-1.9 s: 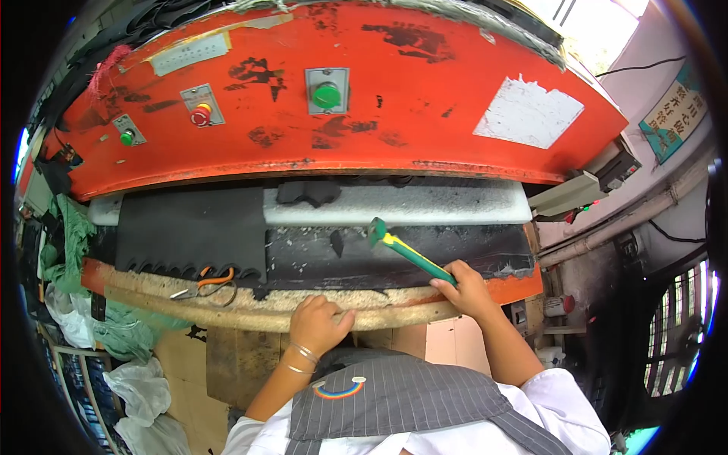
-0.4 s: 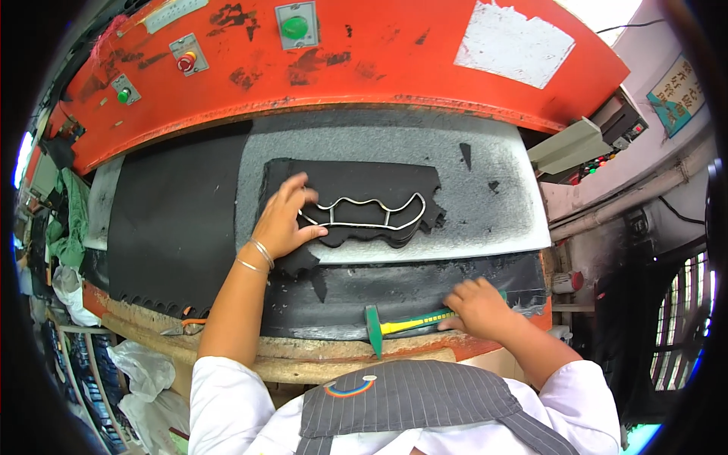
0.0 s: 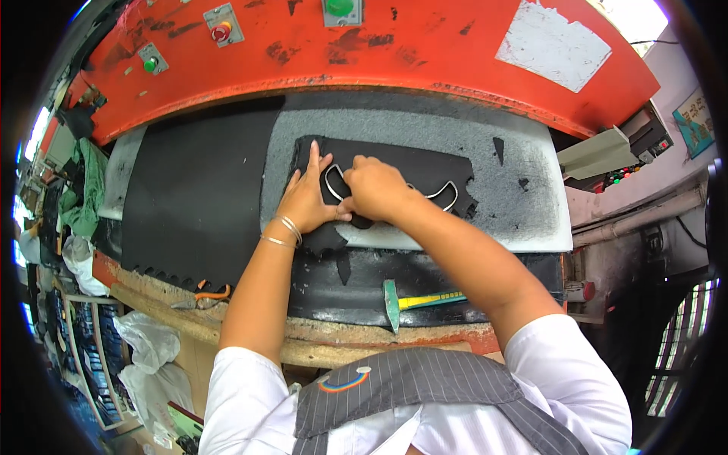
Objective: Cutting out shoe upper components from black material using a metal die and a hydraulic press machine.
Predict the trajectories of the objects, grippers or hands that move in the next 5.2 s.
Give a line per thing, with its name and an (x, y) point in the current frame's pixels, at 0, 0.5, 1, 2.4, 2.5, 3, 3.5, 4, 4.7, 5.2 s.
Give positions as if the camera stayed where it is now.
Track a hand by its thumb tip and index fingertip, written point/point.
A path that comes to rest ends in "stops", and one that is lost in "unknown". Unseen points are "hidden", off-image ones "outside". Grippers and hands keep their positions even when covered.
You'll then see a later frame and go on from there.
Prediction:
wavy metal cutting die: (392, 196) (511, 155) (442, 271) (359, 264) (371, 249) (381, 165) (391, 168) (390, 175) stops
stack of wavy black cut pieces: hidden (513, 151) (466, 294) (337, 289) (355, 304) (318, 278) stops
left hand: (350, 220)/(311, 141) (346, 220)/(332, 162) (465, 317)/(471, 265) (357, 289)/(344, 266) (320, 271)/(321, 261) (229, 249)/(202, 215) (331, 180)/(325, 143) (331, 176)/(325, 151) (327, 180)/(324, 152) (329, 175)/(324, 151)
right hand: (347, 210)/(356, 185) (557, 127)/(537, 112) (471, 299)/(478, 239) (390, 329)/(389, 314) (413, 315)/(405, 300) (415, 187)/(425, 178) (436, 191)/(440, 140) (442, 192)/(459, 156) (443, 194)/(456, 156) (442, 191)/(453, 159)

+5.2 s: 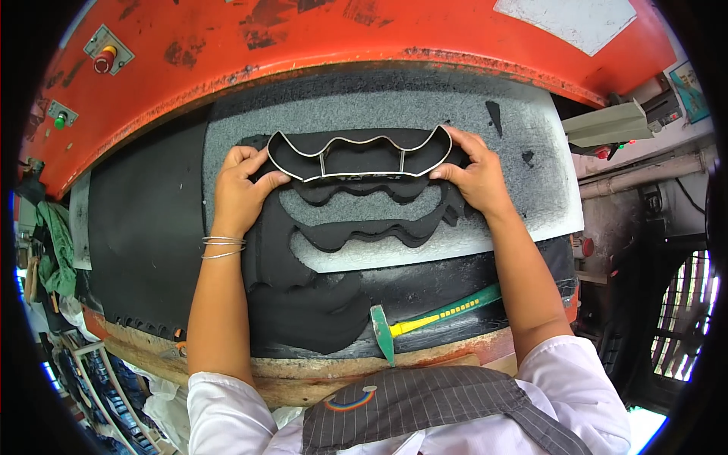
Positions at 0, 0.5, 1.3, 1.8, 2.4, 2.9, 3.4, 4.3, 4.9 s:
wavy metal cutting die: (361, 157) (362, 153) hidden hidden hidden (379, 355) (389, 319) (479, 447) (467, 454)
folded black material: (353, 202) (353, 202) (353, 202) (353, 202) (353, 202) (353, 202) (359, 278) (364, 362) (364, 362)

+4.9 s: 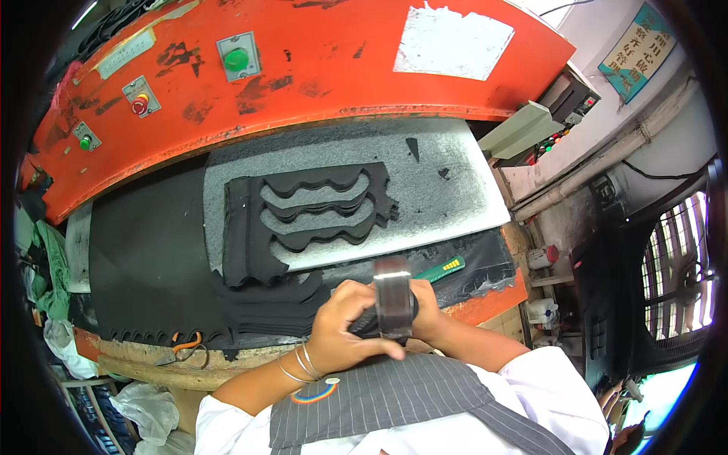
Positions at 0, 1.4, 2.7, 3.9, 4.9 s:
wavy metal cutting die: (394, 298) (469, 189) (469, 189) (448, 208) hidden
folded black material: (307, 216) (307, 216) (307, 216) (307, 216) (62, 156)
stack of wavy black cut pieces: (373, 318) (426, 249) (384, 279) hidden hidden
left hand: (400, 352)/(379, 304) (345, 244)/(374, 242) (311, 273)/(334, 271) (218, 276)/(177, 280) (55, 198)/(42, 183)
right hand: (373, 311)/(370, 289) (490, 261)/(473, 193) (558, 121)/(562, 115) (454, 230)/(444, 198) (426, 303)/(402, 273)

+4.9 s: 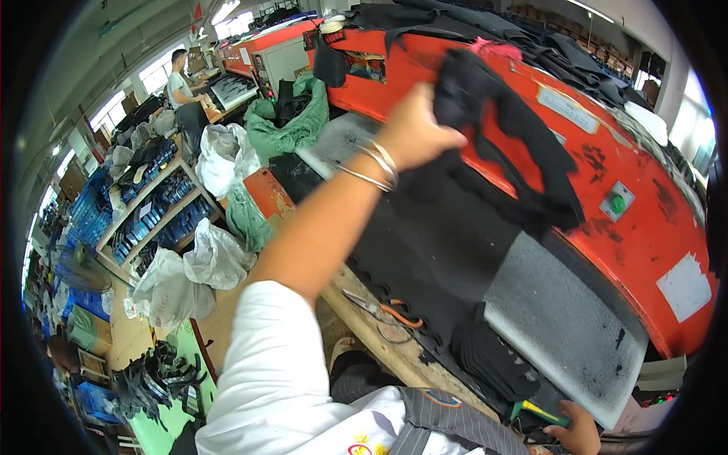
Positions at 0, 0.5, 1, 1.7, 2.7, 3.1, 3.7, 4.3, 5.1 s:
folded black material: (506, 136) (277, 79) hidden hidden hidden hidden hidden hidden hidden
large black sheet with scalloped edge: (438, 250) (438, 250) (438, 250) (421, 242) (485, 266) (503, 277) (506, 263) stops
stack of wavy black cut pieces: (491, 358) (491, 358) (491, 358) (491, 358) (491, 358) (491, 358) (478, 353) (484, 353) (457, 355)
left hand: (456, 140)/(437, 103) (277, 77)/(270, 66) (255, 139)/(259, 137) (334, 187)/(336, 192) (416, 191)/(415, 192) (429, 202)/(426, 188) (473, 313)/(462, 318) (465, 338)/(470, 325) (445, 319)/(461, 319)
right hand: (555, 429)/(565, 403) (444, 338)/(460, 317) (408, 284)/(430, 278) (472, 282)/(491, 304) (553, 303)/(560, 301) (575, 313)/(588, 310) (481, 390)/(500, 353) (504, 366)/(516, 341) (459, 387)/(474, 341)

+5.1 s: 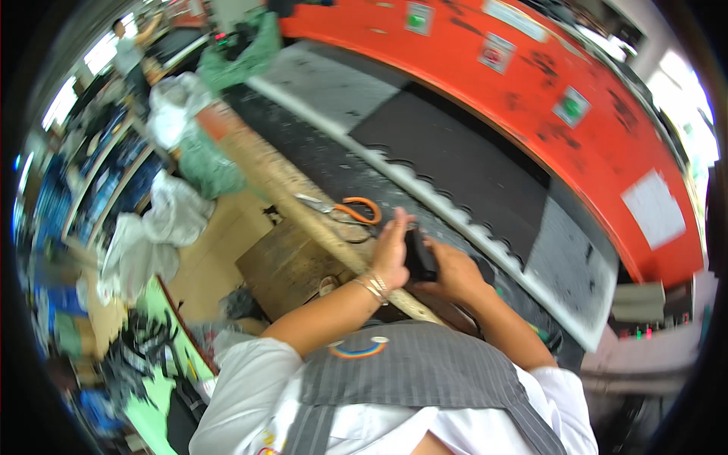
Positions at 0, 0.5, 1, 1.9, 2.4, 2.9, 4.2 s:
stack of wavy black cut pieces: (419, 255) (409, 211) (294, 271) (191, 326) (183, 337) (203, 346) (187, 374)
tied bundle of black pieces with paper tag: hidden (195, 411) (195, 411) (184, 401) (180, 390) (181, 369) (193, 408)
left hand: (402, 211)/(419, 217) (425, 251)/(358, 201) (259, 295)/(251, 255) (188, 400)/(177, 403) (168, 378)/(173, 367) (172, 364)/(182, 350) (182, 401)/(168, 392)
right hand: (425, 290)/(435, 240) (381, 265)/(387, 209) (290, 324)/(275, 287) (165, 356)/(169, 340) (160, 368)/(161, 343) (181, 356)/(173, 343) (171, 383)/(162, 368)

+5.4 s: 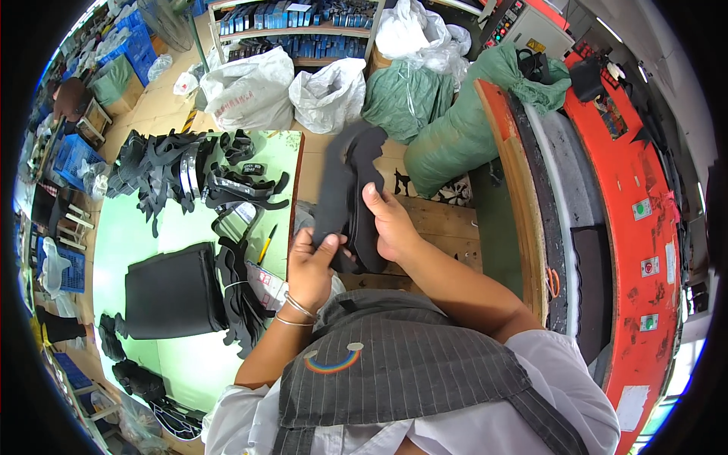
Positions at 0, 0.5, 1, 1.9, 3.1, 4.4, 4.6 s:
stack of wavy black cut pieces: (353, 199) (371, 182) (384, 168) (401, 105) (382, 72) (439, 73) (446, 76)
left hand: (336, 236)/(333, 230) (364, 242)/(350, 233) (380, 195)/(373, 169) (410, 116)/(396, 109) (400, 82)/(381, 72) (427, 93)/(423, 92) (423, 74)/(430, 82)
right hand: (367, 184)/(353, 181) (377, 167)/(372, 169) (393, 159)/(379, 156) (547, 76)/(552, 71) (527, 89)/(525, 82) (442, 87)/(428, 72) (445, 79)/(434, 70)

